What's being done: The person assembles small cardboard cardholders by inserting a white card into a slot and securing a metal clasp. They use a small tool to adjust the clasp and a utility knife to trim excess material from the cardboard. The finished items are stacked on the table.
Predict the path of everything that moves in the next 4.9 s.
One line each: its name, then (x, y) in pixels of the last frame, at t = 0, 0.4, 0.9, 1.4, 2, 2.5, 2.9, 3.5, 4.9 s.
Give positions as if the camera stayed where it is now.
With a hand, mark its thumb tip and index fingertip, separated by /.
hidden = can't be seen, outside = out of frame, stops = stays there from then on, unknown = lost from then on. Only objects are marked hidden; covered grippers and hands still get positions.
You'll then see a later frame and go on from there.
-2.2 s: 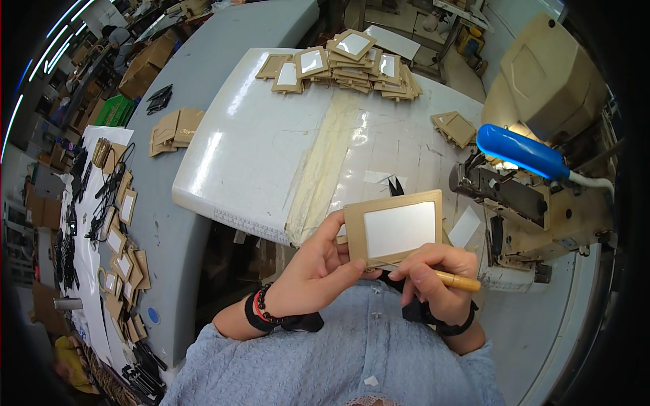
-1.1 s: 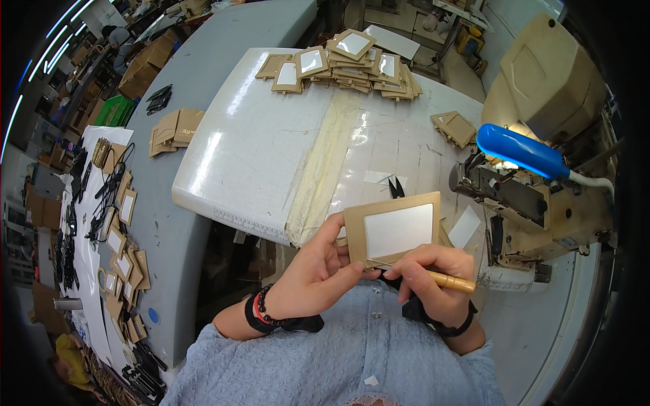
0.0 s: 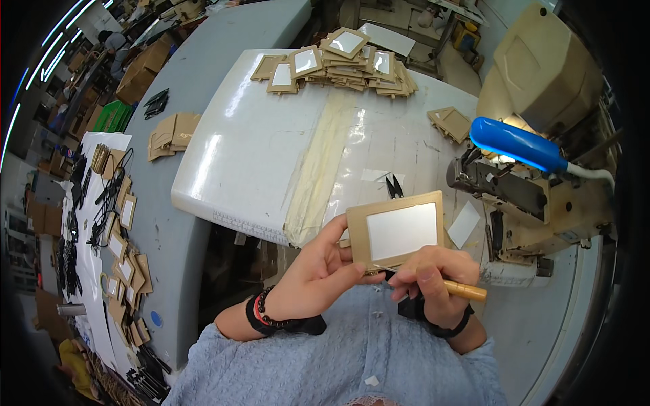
wooden-handled awl: (439, 284) (436, 283) (435, 281) (435, 280) (432, 280) (431, 280) (429, 280) (427, 282) (433, 264)
left hand: (363, 265)/(370, 214) (363, 267)/(370, 215) (362, 267)/(368, 214) (366, 270)/(369, 216) (365, 265)/(368, 215) (365, 266)/(369, 216) (364, 264)/(369, 215) (366, 262)/(367, 214) (366, 246)/(377, 214)
right hand: (421, 266)/(406, 280) (416, 264)/(401, 278) (418, 261)/(401, 277) (417, 260)/(400, 277) (413, 260)/(397, 276) (413, 261)/(396, 276) (410, 261)/(394, 274) (408, 264)/(393, 275) (415, 235)/(398, 259)

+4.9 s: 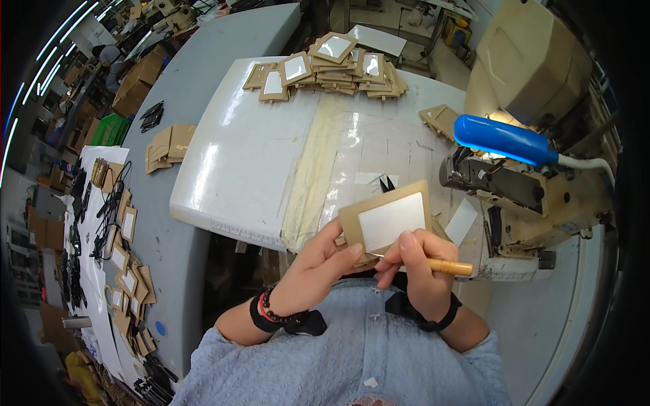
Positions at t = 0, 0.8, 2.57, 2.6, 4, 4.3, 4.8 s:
tan cardholder with white window: (387, 221) (357, 196) (376, 230) (376, 230) (370, 233) (375, 237) (382, 244)
wooden-handled awl: (427, 264) (392, 312) (406, 302) (406, 302) (428, 267) (421, 261) (372, 264)
left hand: (359, 249)/(369, 217) (351, 249)/(350, 213) (353, 268)/(358, 228) (353, 268)/(358, 228) (340, 262)/(352, 235) (346, 261)/(358, 239) (356, 270)/(368, 247)
right hand: (408, 236)/(392, 261) (376, 292)/(370, 287) (384, 291)/(373, 289) (384, 290)/(372, 288) (431, 300)/(412, 256) (421, 270)/(416, 243) (401, 278)/(387, 259)

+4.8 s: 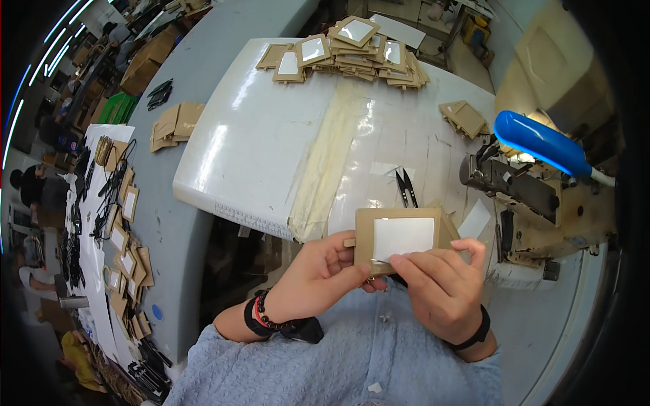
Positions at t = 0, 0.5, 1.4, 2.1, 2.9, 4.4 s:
tan cardholder with white window: (398, 241) (399, 240) (406, 242) stops
left hand: (369, 267)/(382, 242) (368, 266)/(382, 238) (368, 258)/(387, 243) (370, 255)/(387, 248) (371, 253)/(392, 252) (370, 254)/(385, 243)
right hand: (414, 279)/(403, 258) (418, 276)/(408, 258) (416, 271)/(405, 253) (394, 274)/(404, 265) (406, 278)/(408, 269) (409, 278)/(404, 260)

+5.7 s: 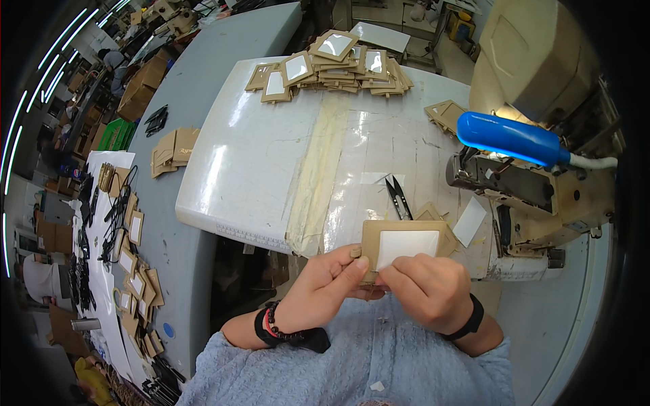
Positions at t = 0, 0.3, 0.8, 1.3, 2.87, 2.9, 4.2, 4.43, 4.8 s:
tan cardholder with white window: (402, 249) (402, 245) (401, 246) (401, 245) (401, 246) (401, 246) (395, 241) stops
left hand: (364, 260)/(382, 255) (362, 256)/(379, 248) (361, 258)/(377, 249) (361, 260)/(378, 247) (360, 259)/(377, 247) (360, 259)/(377, 247) (359, 260)/(374, 244) stops

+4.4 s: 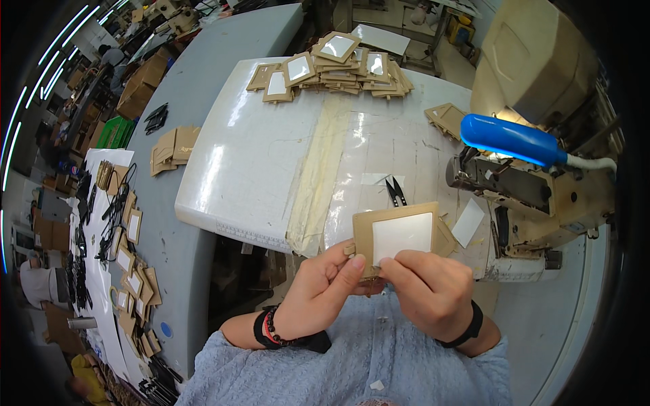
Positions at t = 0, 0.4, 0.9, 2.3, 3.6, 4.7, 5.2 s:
tan cardholder with white window: (395, 238) (395, 238) (392, 236) (391, 235) (389, 236) (389, 235) (379, 223)
left hand: (360, 258)/(373, 242) (360, 259)/(372, 241) (363, 265)/(373, 238) (361, 270)/(372, 235) (358, 266)/(364, 233) (356, 263)/(365, 235) (356, 264)/(357, 227)
right hand: (400, 283)/(393, 262) (399, 284)/(394, 262) (396, 281)/(392, 263) (395, 280)/(386, 257) (389, 287)/(381, 257) (389, 285)/(379, 258) (389, 281)/(382, 252)

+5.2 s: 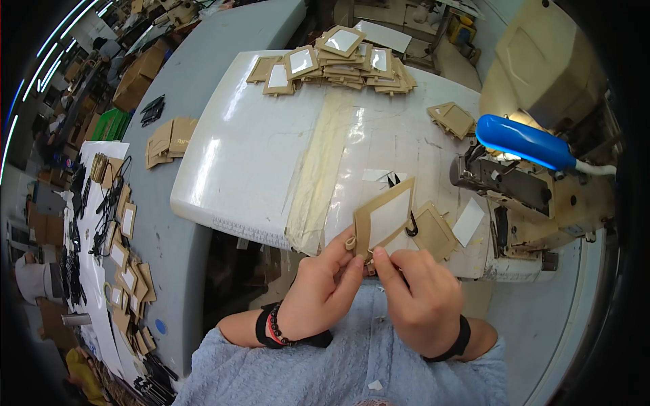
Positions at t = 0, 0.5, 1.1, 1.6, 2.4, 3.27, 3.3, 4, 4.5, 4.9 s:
tan cardholder with white window: (384, 220) (390, 215) (388, 208) (376, 192) (371, 195) (382, 200) (383, 200) (379, 198) (377, 197) (392, 212)
left hand: (359, 262)/(361, 224) (357, 258)/(367, 223) (358, 243)/(375, 220) (360, 243)/(352, 199) (357, 255)/(346, 217) (360, 252)/(357, 211) (360, 252)/(357, 212) (358, 253)/(354, 210) (362, 258)/(349, 217) (362, 256)/(359, 216)
right hand: (393, 280)/(387, 250) (401, 272)/(387, 251) (408, 280)/(402, 253) (397, 269)/(387, 242) (389, 276)/(385, 245) (401, 274)/(393, 249) (400, 275)/(393, 248) (394, 277)/(389, 247) (394, 277)/(389, 248) (403, 271)/(389, 251)

